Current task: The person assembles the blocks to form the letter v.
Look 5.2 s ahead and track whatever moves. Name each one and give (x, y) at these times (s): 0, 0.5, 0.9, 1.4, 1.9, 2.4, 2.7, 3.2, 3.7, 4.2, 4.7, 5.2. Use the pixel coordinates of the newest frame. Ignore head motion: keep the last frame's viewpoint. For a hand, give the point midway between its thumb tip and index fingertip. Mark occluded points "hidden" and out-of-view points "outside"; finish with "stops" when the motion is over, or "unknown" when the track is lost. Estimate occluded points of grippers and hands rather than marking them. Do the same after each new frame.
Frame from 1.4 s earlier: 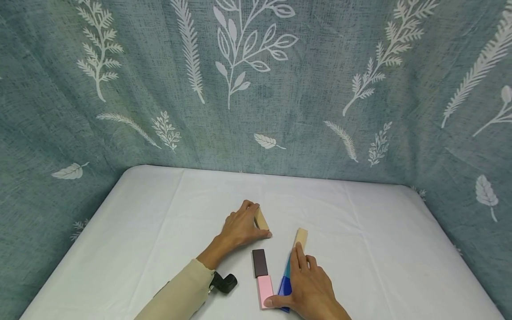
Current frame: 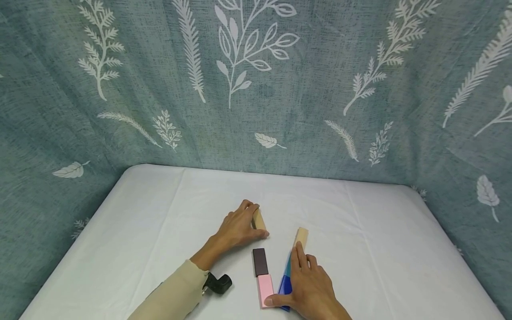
plain wooden block: (258, 220) (256, 224) (257, 228) (257, 231) stops
left hand: (270, 217) (267, 220) (267, 224) (268, 226) (269, 228) (268, 228) (268, 229) (267, 230) (267, 231) (267, 229) (268, 239) (274, 258)

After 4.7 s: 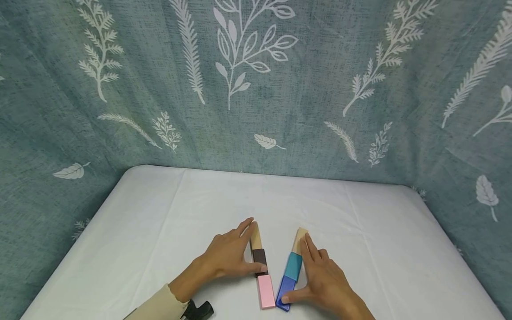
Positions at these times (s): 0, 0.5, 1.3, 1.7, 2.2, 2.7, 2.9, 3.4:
left hand: (267, 240) (274, 259) stops

